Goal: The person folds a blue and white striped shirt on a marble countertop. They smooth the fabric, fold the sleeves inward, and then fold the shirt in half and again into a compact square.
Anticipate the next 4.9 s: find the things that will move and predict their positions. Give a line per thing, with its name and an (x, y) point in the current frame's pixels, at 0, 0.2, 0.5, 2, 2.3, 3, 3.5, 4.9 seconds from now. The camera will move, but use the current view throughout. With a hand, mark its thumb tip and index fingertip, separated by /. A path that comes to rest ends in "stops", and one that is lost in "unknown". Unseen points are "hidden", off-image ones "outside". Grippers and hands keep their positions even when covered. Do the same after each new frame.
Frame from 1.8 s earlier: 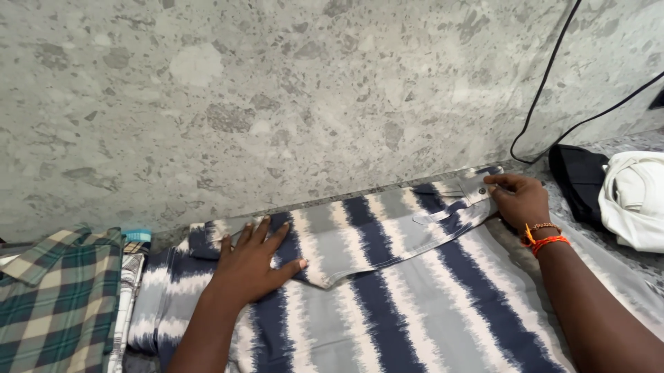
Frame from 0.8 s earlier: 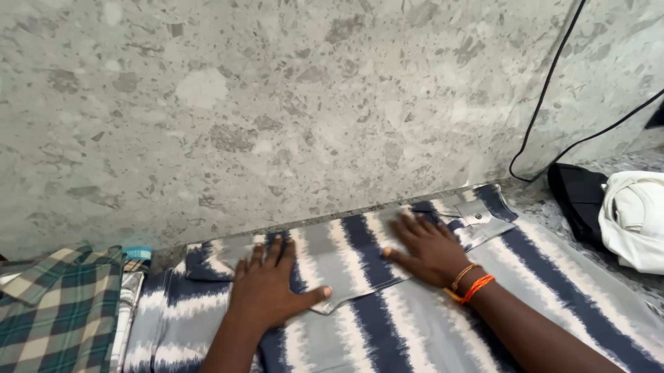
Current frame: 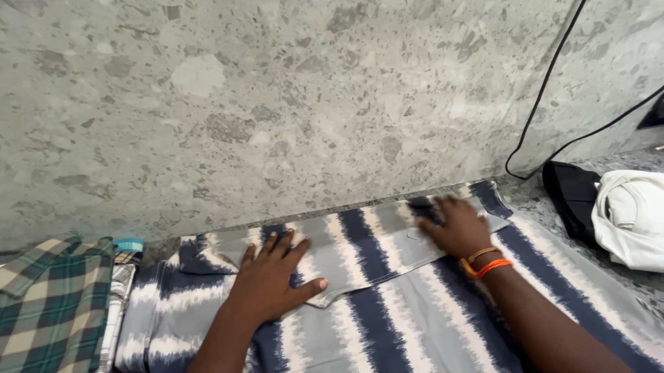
left hand: (326, 283)/(305, 242) (326, 286)/(306, 243) (325, 283)/(306, 242) (244, 244)/(230, 223) (253, 251)/(235, 218) (216, 243)/(216, 242) (200, 240)/(210, 244) (337, 318)/(324, 282)
right hand: (414, 226)/(428, 202) (464, 211)/(486, 197) (464, 213)/(487, 214) (490, 194)/(490, 191) (491, 195)/(485, 189) (478, 209)/(471, 203) (480, 207)/(478, 206) (485, 206)/(486, 193)

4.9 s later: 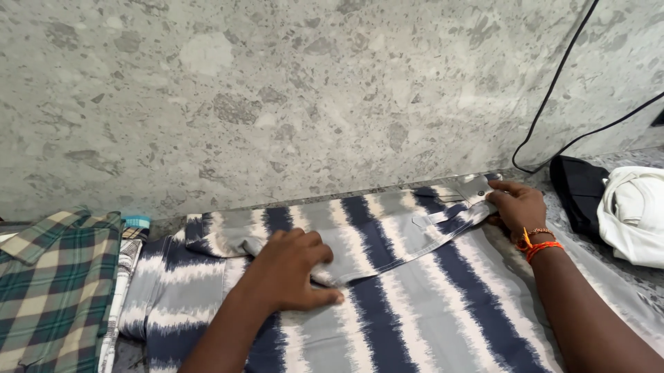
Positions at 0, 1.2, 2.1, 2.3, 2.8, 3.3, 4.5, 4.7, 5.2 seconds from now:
blue, grey and white striped shirt: (376, 290) (365, 293) (365, 289) (364, 291) (361, 292) (362, 289) (363, 291) (366, 288) (365, 294)
left hand: (336, 296)/(325, 263) (326, 276)/(309, 231) (336, 265)/(315, 226) (326, 267)/(299, 223) (303, 262)/(275, 223) (313, 261)/(294, 226) (317, 259)/(295, 221) (345, 262)/(328, 215) (318, 264)/(300, 228)
right hand: (488, 196)/(490, 183) (377, 234)/(381, 197) (366, 249)/(370, 208) (381, 240)/(388, 203) (404, 226)/(417, 197) (398, 230)/(408, 193) (366, 256)/(376, 201) (354, 275)/(351, 218) (390, 242)/(394, 205)

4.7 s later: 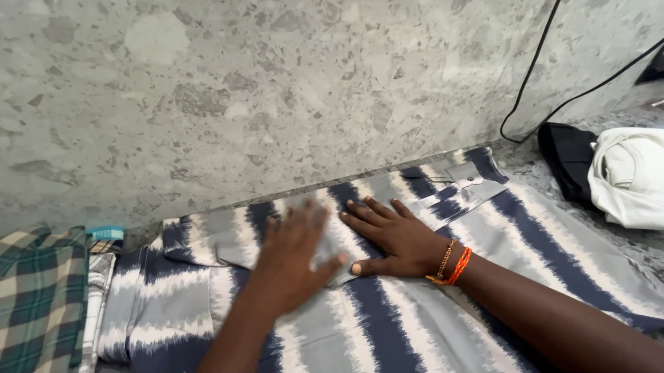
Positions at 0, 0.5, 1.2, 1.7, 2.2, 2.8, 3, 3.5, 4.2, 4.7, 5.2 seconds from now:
left hand: (344, 260)/(321, 210) (315, 263)/(292, 226) (320, 247)/(279, 215) (287, 248)/(251, 221) (287, 249)/(254, 221) (286, 246)/(254, 219) (286, 245)/(256, 220) (302, 248)/(269, 206) (344, 282)/(341, 280) (368, 283)/(344, 266) (348, 278)/(311, 226)
right hand: (355, 273)/(346, 211) (390, 234)/(390, 193) (368, 241)/(370, 201) (408, 208)/(424, 179) (444, 188)/(483, 164) (493, 172)/(507, 145) (488, 171)/(498, 149) (482, 186)/(491, 164) (473, 184)/(487, 169) (485, 176)/(492, 160) (357, 256)/(356, 211)

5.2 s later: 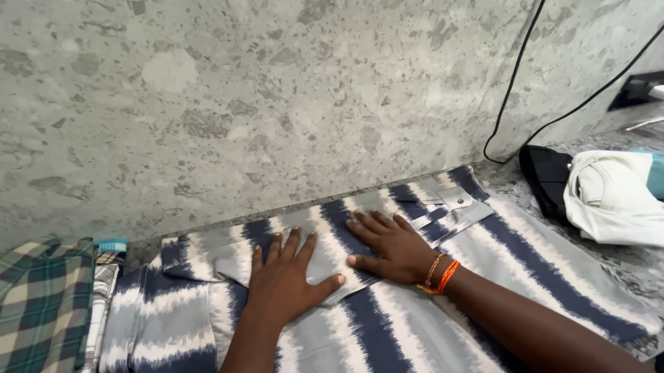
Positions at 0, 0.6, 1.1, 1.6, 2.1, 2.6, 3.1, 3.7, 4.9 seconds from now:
blue, grey and white striped shirt: (361, 292) (364, 292) (359, 293) (363, 293) (354, 291) (354, 293) (355, 287) (353, 285) (377, 297)
left hand: (345, 280)/(311, 233) (322, 251)/(288, 219) (323, 259)/(294, 228) (303, 246)/(273, 223) (285, 250)/(255, 225) (276, 246)/(252, 228) (234, 247)/(228, 236) (236, 239)/(229, 225) (295, 282)/(268, 239)
right hand: (353, 260)/(352, 219) (381, 240)/(392, 206) (394, 225)/(406, 194) (386, 230)/(395, 188) (391, 221)/(409, 190) (408, 211)/(430, 187) (437, 200)/(441, 189) (430, 198)/(441, 181) (412, 240)/(421, 203)

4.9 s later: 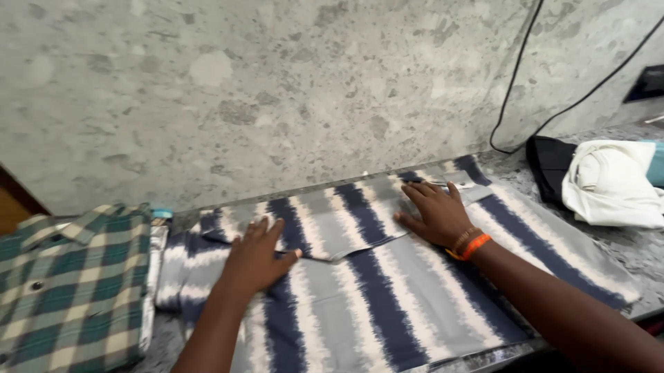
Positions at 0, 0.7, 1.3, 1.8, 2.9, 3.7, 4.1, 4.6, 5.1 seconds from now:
blue, grey and white striped shirt: (368, 267) (362, 273) (359, 285) (362, 288) (357, 281) (364, 285) (362, 289) (351, 268) (350, 257)
left hand: (301, 254)/(279, 221) (303, 287)/(280, 247) (335, 323)/(317, 278) (335, 324)/(319, 279) (313, 307)/(313, 276) (293, 327)/(274, 334) (236, 335)/(245, 345) (171, 270)/(176, 277) (223, 287)/(207, 266)
right hand: (396, 219)/(406, 190) (361, 322)/(359, 265) (370, 312)/(373, 306) outside (347, 353)/(349, 361) (403, 295)/(384, 243) (483, 369)/(443, 327) (492, 239)/(482, 230) (400, 223)/(403, 219)

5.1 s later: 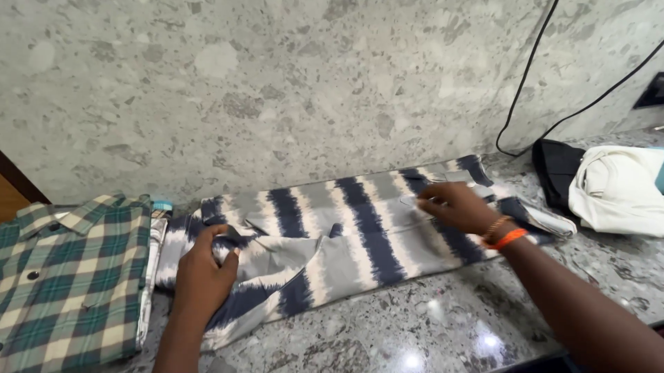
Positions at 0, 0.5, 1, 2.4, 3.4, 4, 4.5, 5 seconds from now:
blue, grey and white striped shirt: (365, 236) (361, 233) (366, 234) (375, 221) (376, 248) (384, 255) stops
left hand: (239, 255)/(224, 234) (229, 253)/(235, 244) (226, 251)/(223, 239) (283, 161)/(256, 137) (240, 294)/(187, 267) (210, 274)/(208, 266) (223, 267)/(202, 262) (222, 287)/(201, 292)
right hand: (418, 206)/(421, 203) (321, 197)/(326, 197) (331, 208)/(337, 194) (396, 230)/(396, 217) (468, 261)/(463, 234) (555, 250)/(546, 232) (547, 243)/(559, 243) (545, 238)/(560, 238)

